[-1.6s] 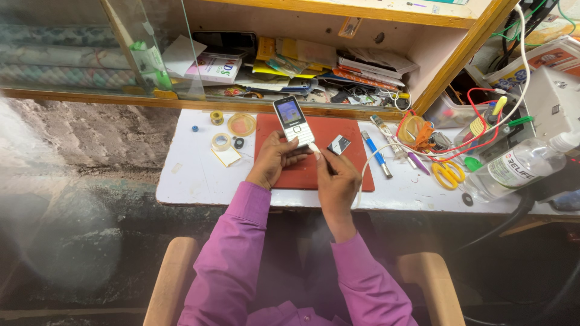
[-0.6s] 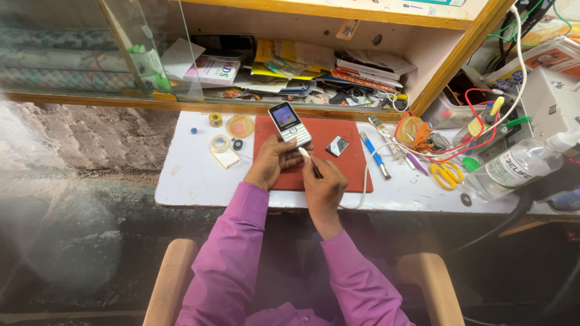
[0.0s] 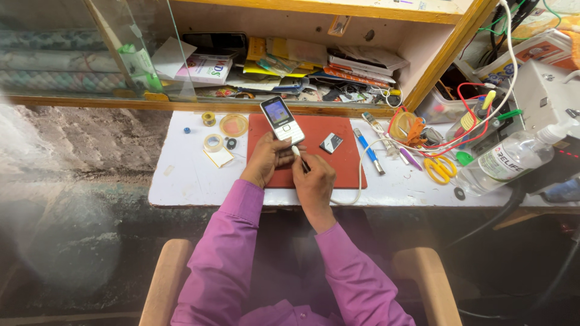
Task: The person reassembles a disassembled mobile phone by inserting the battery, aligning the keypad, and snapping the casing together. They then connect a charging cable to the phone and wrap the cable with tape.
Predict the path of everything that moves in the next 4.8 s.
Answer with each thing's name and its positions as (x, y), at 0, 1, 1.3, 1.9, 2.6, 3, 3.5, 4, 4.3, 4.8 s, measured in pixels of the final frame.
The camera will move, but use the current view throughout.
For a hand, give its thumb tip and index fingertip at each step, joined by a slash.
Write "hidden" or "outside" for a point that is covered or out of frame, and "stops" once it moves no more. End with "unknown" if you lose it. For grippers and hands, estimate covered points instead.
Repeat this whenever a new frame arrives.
white keypad mobile phone: (282, 121) (281, 122) (295, 130) (290, 141) (291, 140) (294, 135) stops
white charging cable: (361, 170) (360, 170) (356, 167) (358, 154) stops
left hand: (287, 139)/(290, 133) (285, 127)/(288, 132) (296, 134)/(302, 142) (299, 143)/(280, 154) (285, 142)/(277, 137) (281, 153)/(277, 138) (279, 157)/(277, 146) stops
right hand: (297, 157)/(300, 156) (297, 158)/(300, 157) (298, 162)/(307, 160) (323, 158)/(323, 150) (311, 151)/(302, 141) (346, 149)/(341, 136) (342, 169)/(336, 159) (318, 147)/(311, 139) (317, 143)/(308, 135) (314, 144)/(306, 139)

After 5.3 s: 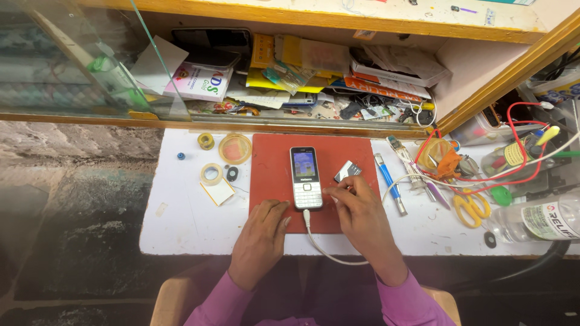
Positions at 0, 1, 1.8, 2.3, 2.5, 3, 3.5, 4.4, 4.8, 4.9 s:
white tape roll: (211, 174) (211, 174) (316, 254) (572, 214) outside outside stops
small blue cap: (181, 156) (181, 156) (181, 156) (181, 156) (181, 156) (181, 156) (181, 156) (307, 241) stops
left hand: (287, 219)/(286, 204) (231, 206)/(224, 197) (313, 271)/(308, 248) (325, 278)/(328, 250) (294, 265)/(296, 246) (251, 242)/(247, 232) (180, 158)/(167, 143) (309, 248)/(306, 238) stops
right hand: (337, 199)/(327, 191) (370, 232)/(366, 221) (333, 273)/(329, 253) outside outside outside (507, 232)/(503, 217) (363, 220)/(365, 207) (419, 144)/(417, 140) (413, 142)/(410, 139)

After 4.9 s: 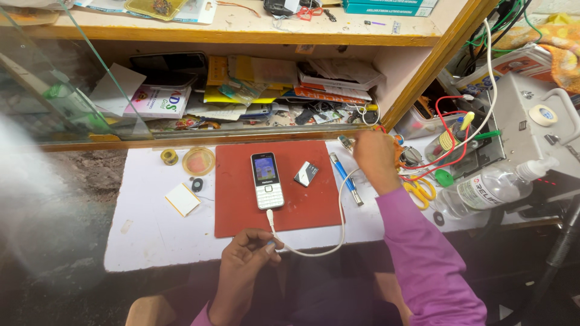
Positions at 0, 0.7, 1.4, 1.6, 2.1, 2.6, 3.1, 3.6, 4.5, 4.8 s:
small blue cap: (271, 243) hidden hidden (272, 240) (273, 235) (282, 202) (296, 220) (308, 236) (318, 223) (319, 226)
flux syringe with blue label: (350, 153) (350, 153) (350, 153) (350, 153) (340, 152) (337, 169) (301, 242) (297, 243) (303, 238) (304, 240)
left hand: (270, 246)/(270, 237) (268, 240)/(267, 231) (266, 242)/(265, 232) (273, 246)/(270, 237) (273, 243)/(273, 229) (277, 208)/(275, 201) (292, 227)/(299, 228) (296, 236)/(303, 225) (305, 243)/(307, 230) (305, 245)/(307, 230)
right hand: (361, 142)/(358, 140) (503, 38)/(492, 45) unknown

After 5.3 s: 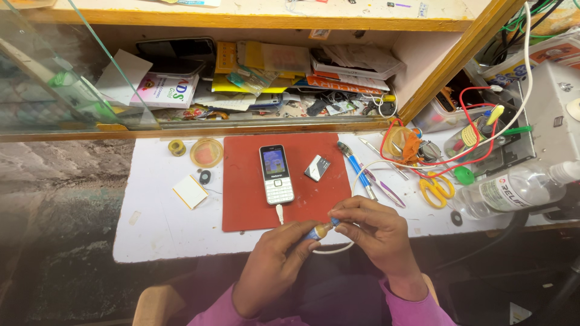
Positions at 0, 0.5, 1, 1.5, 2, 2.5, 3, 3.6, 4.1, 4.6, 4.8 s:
flux syringe with blue label: (314, 235) (321, 236) (319, 225) (516, 155) hidden hidden hidden hidden hidden hidden hidden
bunch of blue and purple hand tools: (358, 171) (358, 171) (358, 171) (358, 171) (358, 171) (353, 158) (386, 132) outside (561, 102) (509, 113) (509, 113)
left hand: (315, 242)/(318, 225) (319, 246)/(321, 226) (319, 234)/(319, 220) (308, 233)/(306, 215) (264, 231)/(262, 216) (266, 232)/(265, 219) (260, 234)/(258, 220) (257, 233)/(256, 217) (259, 234)/(258, 219) (263, 237)/(261, 221) (285, 242)/(282, 229)
right hand: (339, 229)/(333, 214) (330, 223)/(336, 228) (335, 222)/(330, 216) (505, 177)/(522, 163) (534, 115)/(539, 91) (359, 162)/(361, 152) (386, 131)/(387, 123) outside (571, 90)/outside outside (576, 124)/outside

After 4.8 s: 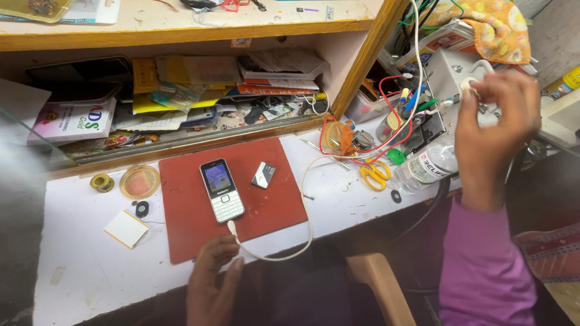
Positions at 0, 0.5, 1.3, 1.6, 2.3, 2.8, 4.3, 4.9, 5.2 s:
short silver metal tube: (308, 197) (308, 197) (322, 182) (322, 182) (323, 184) (327, 211) (270, 198) (275, 220) (254, 223)
silver metal tool collet: hidden hidden hidden hidden (337, 186) (332, 212) (330, 206) (294, 216) (289, 214)
left hand: (240, 261)/(234, 248) (320, 233)/(317, 226) (314, 189)/(318, 182) (317, 185)/(320, 183) (323, 186)/(324, 188) (329, 212)/(325, 207) (270, 210)/(283, 202) (292, 226)/(291, 222) (277, 223)/(272, 223)
right hand: (463, 102)/(470, 99) (352, 164)/(344, 151) (349, 152)/(339, 147) (340, 151)/(339, 150) (344, 192)/(339, 181) (343, 198)/(333, 198) (332, 210)/(328, 195) (304, 205)/(291, 202) (309, 213)/(296, 186)

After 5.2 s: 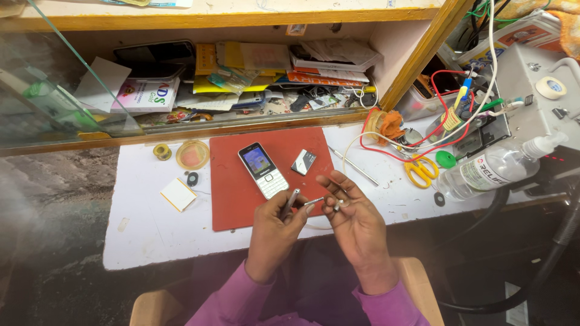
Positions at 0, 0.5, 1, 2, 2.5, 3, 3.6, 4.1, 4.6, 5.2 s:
short silver metal tube: (290, 204) (301, 212) (290, 207) (307, 207) (311, 215) (311, 223) (313, 221) (312, 218) (302, 218) (307, 219)
silver metal tool collet: (324, 201) (325, 206) (319, 206) (321, 204) (322, 210) (326, 218) stops
left hand: (311, 208)/(307, 207) (318, 215)/(311, 216) (312, 209)/(314, 207) (302, 212)/(310, 204) (305, 220)/(314, 209) (302, 228)/(309, 217) (304, 229)/(309, 218) (307, 224)/(305, 217) (306, 223)/(297, 215) (307, 224)/(300, 215)
right hand: (345, 202)/(334, 175) (339, 195)/(334, 174) (330, 208)/(326, 189) (330, 208)/(326, 198) (334, 214)/(327, 206) (334, 221)/(334, 198) (334, 214)/(334, 197) (331, 204)/(328, 201) (329, 201)/(326, 196) (328, 203)/(323, 199)

